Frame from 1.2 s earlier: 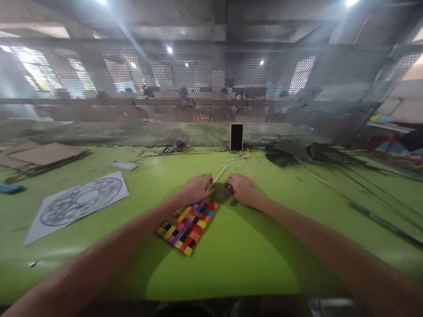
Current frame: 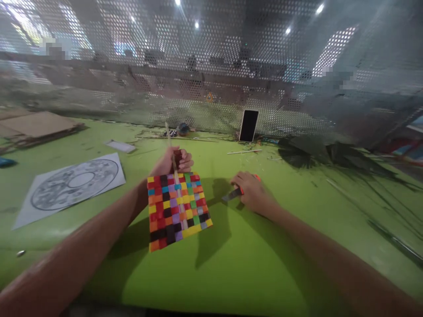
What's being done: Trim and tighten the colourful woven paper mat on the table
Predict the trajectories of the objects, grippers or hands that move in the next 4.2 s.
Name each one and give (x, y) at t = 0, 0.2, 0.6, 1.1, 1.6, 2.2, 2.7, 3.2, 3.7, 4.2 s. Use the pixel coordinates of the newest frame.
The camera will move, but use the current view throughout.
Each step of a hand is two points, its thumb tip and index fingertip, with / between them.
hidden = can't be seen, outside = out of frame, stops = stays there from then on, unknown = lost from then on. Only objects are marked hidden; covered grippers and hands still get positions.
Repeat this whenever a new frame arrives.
colourful woven paper mat on a stick: (178, 208) (179, 209) (196, 218) (198, 220) (195, 219) (216, 174) (221, 180) (223, 168) (210, 153) (210, 152)
orange utility knife: (241, 190) (239, 189) (239, 184) (217, 183) (215, 181) (247, 158) (247, 162) (258, 152) (235, 171) (228, 175)
left hand: (184, 145)/(178, 156) (186, 147)/(182, 159) (205, 166)/(203, 176) (210, 165)/(204, 179) (209, 163)/(206, 177) (207, 156)/(212, 157) (209, 165)/(215, 164) (217, 176)/(219, 173) (211, 160)/(211, 159) (212, 159)/(214, 158)
right hand: (239, 186)/(232, 187) (239, 185)/(233, 187) (235, 181)/(232, 182) (203, 195)/(204, 186) (198, 189)/(211, 190) (228, 155)/(235, 161) (227, 158)/(240, 167) (243, 145)/(245, 155) (228, 165)/(231, 169) (222, 169)/(225, 171)

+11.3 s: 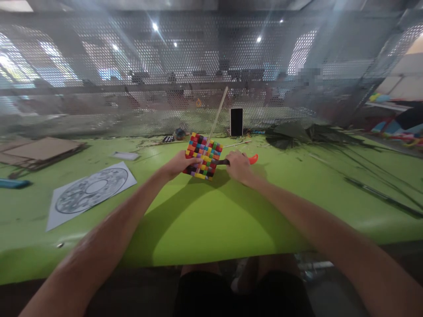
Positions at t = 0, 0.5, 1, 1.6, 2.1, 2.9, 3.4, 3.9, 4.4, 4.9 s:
colourful woven paper mat on a stick: (203, 156) (200, 156) (200, 157) (202, 160) (203, 160) (206, 166) (207, 166) (205, 161) (200, 160) (202, 167)
left hand: (206, 160)/(204, 158) (205, 159)/(203, 156) (204, 161)/(203, 157) (205, 164)/(203, 162) (206, 164)/(203, 161) (207, 168)/(207, 165) (208, 169)/(208, 165) (207, 165)/(205, 163) (204, 162)/(202, 158) (196, 156)/(197, 149)
right hand: (229, 162)/(226, 164) (226, 162)/(224, 164) (224, 163)/(221, 164) (225, 164)/(220, 165) (226, 165)/(220, 162) (228, 168)/(227, 168) (230, 167)/(228, 168) (229, 164)/(229, 166) (232, 162)/(226, 161) (226, 156)/(223, 156)

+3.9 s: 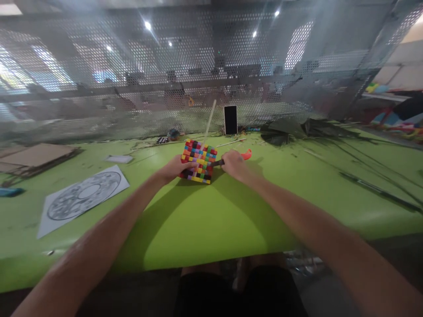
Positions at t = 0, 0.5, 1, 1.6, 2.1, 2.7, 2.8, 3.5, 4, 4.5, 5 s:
colourful woven paper mat on a stick: (198, 161) (193, 160) (195, 168) (201, 170) (202, 170) (203, 175) (203, 175) (204, 176) (201, 175) (198, 167) (201, 158)
orange utility knife: (230, 160) (230, 160) (230, 156) (226, 154) (226, 153) (222, 153) (221, 153) (222, 155) (227, 152) (219, 156) (218, 158)
left hand: (200, 165)/(198, 163) (197, 162)/(196, 159) (188, 156)/(190, 149) (195, 156)/(196, 151) (197, 156)/(198, 149) (201, 155)/(200, 157) (201, 156)/(200, 157) (202, 157)/(198, 157) (201, 158)/(195, 156) (196, 152)/(192, 148) (194, 156)/(192, 149)
right hand: (224, 164)/(223, 165) (227, 161)/(221, 160) (220, 156)/(218, 155) (213, 153)/(213, 155) (213, 155)/(212, 154) (209, 156)/(214, 160) (209, 156)/(214, 160) (210, 158)/(214, 161) (217, 149)/(221, 155) (209, 154)/(211, 150) (210, 156)/(208, 158)

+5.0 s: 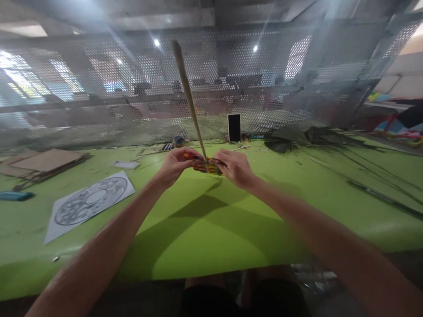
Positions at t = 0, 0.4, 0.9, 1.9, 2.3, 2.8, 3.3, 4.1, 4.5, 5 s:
colourful woven paper mat on a stick: (207, 165) (206, 167) (202, 158) (205, 153) (206, 153) (206, 154) (205, 156) (204, 162) (197, 156) (197, 158)
orange utility knife: (223, 165) (231, 167) (231, 164) (231, 158) (226, 161) (225, 162) (225, 160) (229, 166) stops
left hand: (200, 162)/(198, 156) (204, 164)/(200, 160) (196, 157)/(193, 151) (203, 165)/(202, 162) (204, 166)/(203, 163) (204, 166)/(203, 163) (207, 169)/(204, 164) (200, 172)/(199, 167) (195, 164)/(194, 158) (197, 165)/(197, 158)
right hand: (216, 162)/(214, 164) (216, 165)/(214, 169) (221, 159)/(214, 159) (228, 156)/(223, 156) (220, 160)/(219, 157) (224, 165)/(216, 158) (222, 162)/(221, 159) (227, 170)/(225, 168) (225, 168)/(225, 164) (225, 169)/(223, 165)

